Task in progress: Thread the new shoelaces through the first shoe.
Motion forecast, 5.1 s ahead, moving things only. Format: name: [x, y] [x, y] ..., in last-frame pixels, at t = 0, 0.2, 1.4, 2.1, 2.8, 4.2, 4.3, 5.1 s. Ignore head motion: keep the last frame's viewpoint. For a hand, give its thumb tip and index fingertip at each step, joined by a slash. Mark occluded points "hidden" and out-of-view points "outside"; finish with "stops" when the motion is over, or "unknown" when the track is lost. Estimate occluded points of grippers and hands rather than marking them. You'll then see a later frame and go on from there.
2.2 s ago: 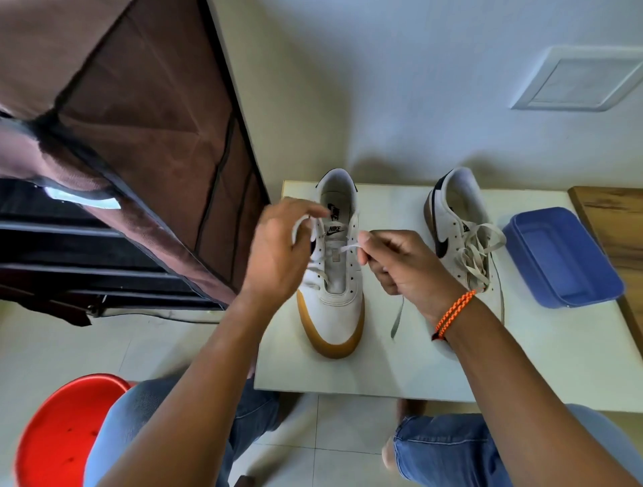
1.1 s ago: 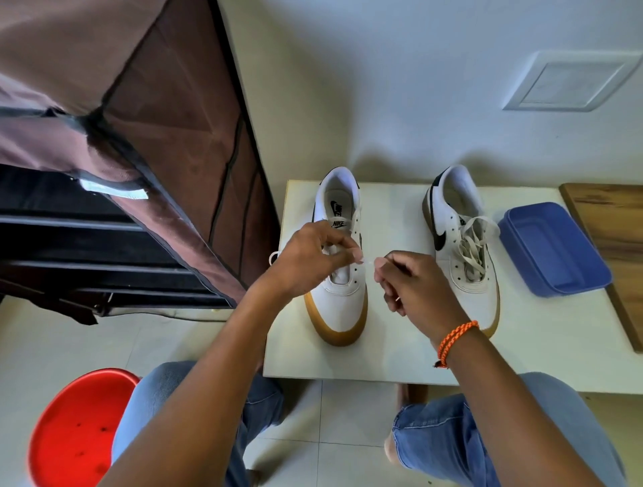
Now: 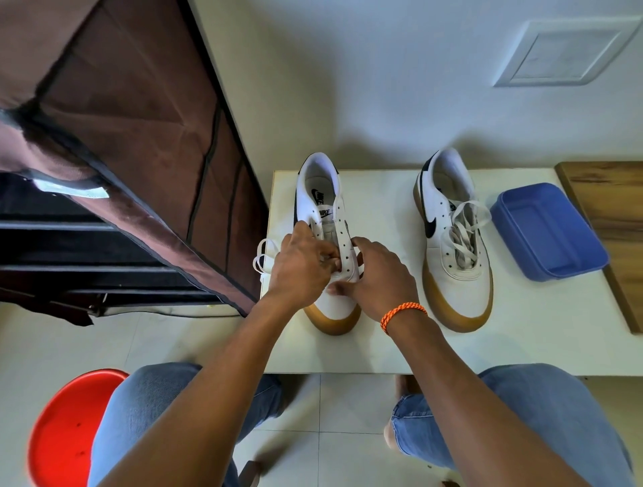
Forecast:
white shoelace: [265, 253] [266, 252] [332, 268] [334, 266] [370, 278] [341, 271] [351, 267] [363, 265]
left hand: [335, 256]/[335, 251] [337, 256]/[338, 251] [344, 275]/[340, 263] [342, 270]/[338, 263] [343, 269]/[333, 248] [344, 280]/[333, 238] [343, 280]/[333, 238] [335, 265]/[304, 248]
right hand: [325, 286]/[352, 240] [325, 285]/[351, 242] [343, 268]/[357, 260] [352, 253]/[350, 255] [377, 223]/[370, 212] [343, 258]/[351, 268] [343, 243]/[351, 256] [375, 263]/[377, 268]

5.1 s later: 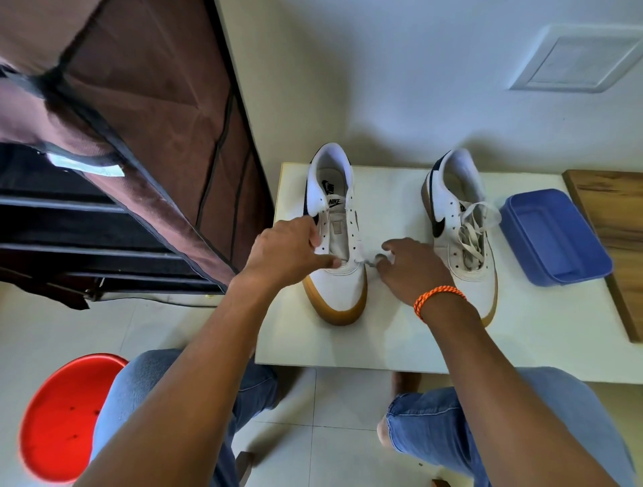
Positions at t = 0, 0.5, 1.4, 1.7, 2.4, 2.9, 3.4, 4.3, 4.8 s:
white shoelace: [370, 261] [370, 256] [365, 266] [343, 257] [327, 211] [343, 102] hidden hidden hidden
left hand: [342, 260]/[312, 241] [326, 258]/[314, 266] [311, 259]/[322, 279] [316, 229]/[334, 246] [316, 79]/[354, 111] unknown
right hand: [382, 260]/[383, 265] [353, 258]/[360, 266] [359, 264]/[355, 278] [361, 238]/[344, 250] [371, 90]/[335, 129] outside unknown

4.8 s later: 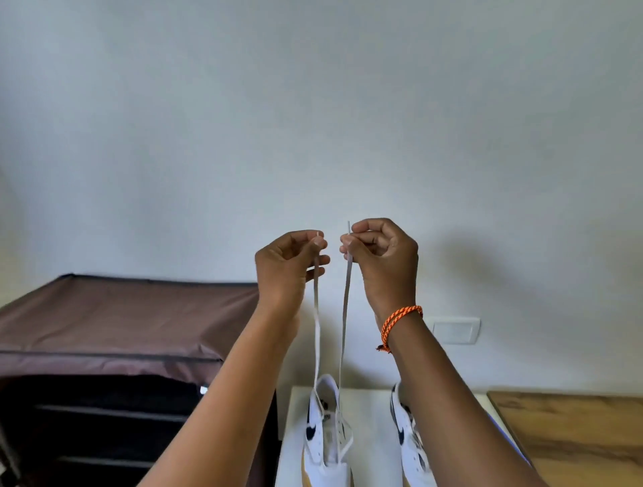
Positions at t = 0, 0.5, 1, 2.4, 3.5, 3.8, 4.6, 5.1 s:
white shoelace: [337, 356] [364, 479] [333, 453] [319, 464] [318, 451] [320, 452] [316, 455] [311, 447]
white Nike sneaker with gum sole: [327, 444] [327, 444] [327, 444] [325, 424] [324, 430] stops
left hand: [319, 242]/[320, 239] [310, 390]/[311, 389] [310, 451]/[310, 445] [314, 453]/[316, 459] [313, 417]/[312, 423] [323, 454]/[318, 459] [323, 444]/[321, 449] [303, 417]/[307, 422]
right hand: [350, 240]/[356, 235] [360, 377]/[359, 371] [338, 452]/[336, 450] [325, 456]/[331, 456] [328, 457]/[333, 453] [329, 456]/[332, 452] [331, 451]/[343, 430] [329, 453]/[342, 426]

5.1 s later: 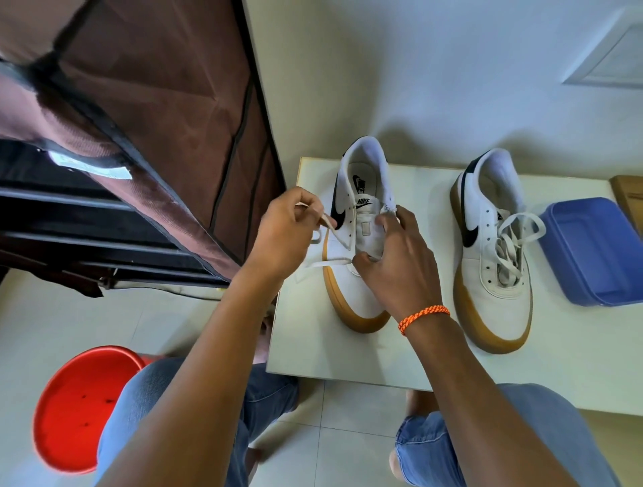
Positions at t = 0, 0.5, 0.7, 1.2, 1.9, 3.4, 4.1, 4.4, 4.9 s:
white shoelace: [327, 246] [340, 258] [325, 257] [341, 260] [340, 259] [374, 224] [352, 220] [367, 219] [371, 218]
left hand: [314, 204]/[321, 213] [343, 230]/[343, 245] [329, 204]/[334, 218] [347, 234]/[344, 248] [349, 238]/[335, 253] [337, 195]/[357, 206] [305, 183]/[330, 193] [354, 212]/[362, 211] [364, 217]/[358, 227]
right hand: [355, 251]/[378, 217] [354, 257]/[373, 215] [349, 261]/[371, 214] [350, 271]/[370, 214] [350, 270]/[370, 212] [443, 205]/[437, 198] [434, 212]/[425, 217] [395, 212]/[381, 220] [397, 208]/[385, 212]

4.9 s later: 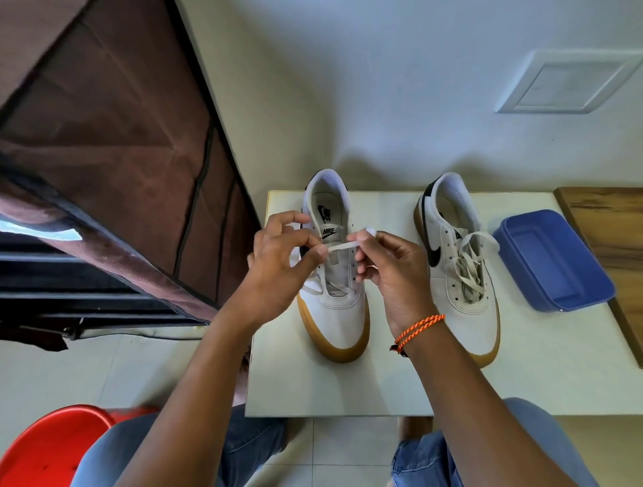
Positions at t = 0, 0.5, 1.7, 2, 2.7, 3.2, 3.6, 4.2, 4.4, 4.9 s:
white shoelace: [337, 248] [331, 248] [344, 288] [341, 285] [342, 286] [342, 286] [347, 288] [345, 291] [362, 264] [346, 281]
left hand: [329, 249]/[325, 258] [320, 253]/[331, 240] [340, 266]/[340, 273] [336, 270]/[342, 273] [332, 264]/[335, 269] [341, 274]/[348, 276] [338, 279]/[352, 285] [350, 281]/[355, 280] [359, 282]/[349, 275] [363, 291]/[348, 275]
right hand: [361, 236]/[351, 241] [347, 248]/[338, 250] [370, 279]/[360, 277] [371, 279]/[361, 277] [348, 297]/[360, 276] [346, 306]/[361, 274] [346, 303]/[361, 275] [358, 272]/[361, 275] [388, 239]/[387, 246] [358, 262]/[365, 278]

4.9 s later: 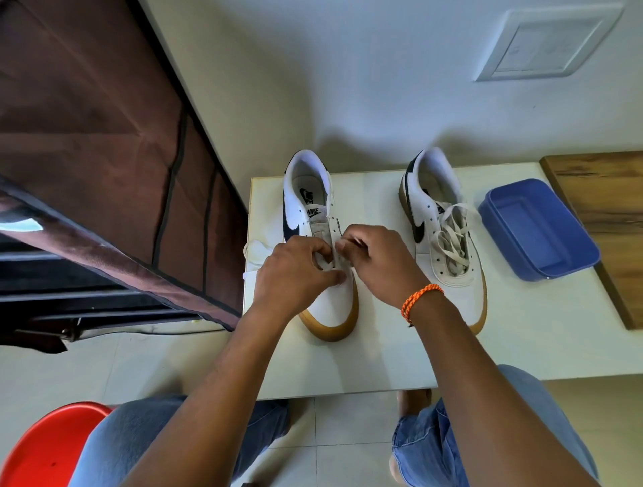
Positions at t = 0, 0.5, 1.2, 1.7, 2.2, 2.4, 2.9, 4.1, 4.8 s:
white shoelace: [330, 261] [329, 263] [329, 266] [360, 246] [355, 252] [367, 233] [326, 266] [312, 261] [300, 260]
left hand: [347, 271]/[332, 256] [345, 269]/[332, 255] [349, 274]/[331, 254] [345, 275]/[327, 259] [345, 280]/[319, 257] [346, 279]/[318, 257] [346, 278]/[319, 257] [275, 233]/[283, 237] [281, 245]/[295, 247]
right hand: [341, 242]/[348, 258] [337, 248]/[348, 264] [334, 245]/[342, 258] [370, 218]/[378, 218] [354, 209]/[363, 234] [403, 175]/[404, 201] [337, 248]/[346, 261] [317, 242]/[315, 240] [312, 252]/[310, 257]

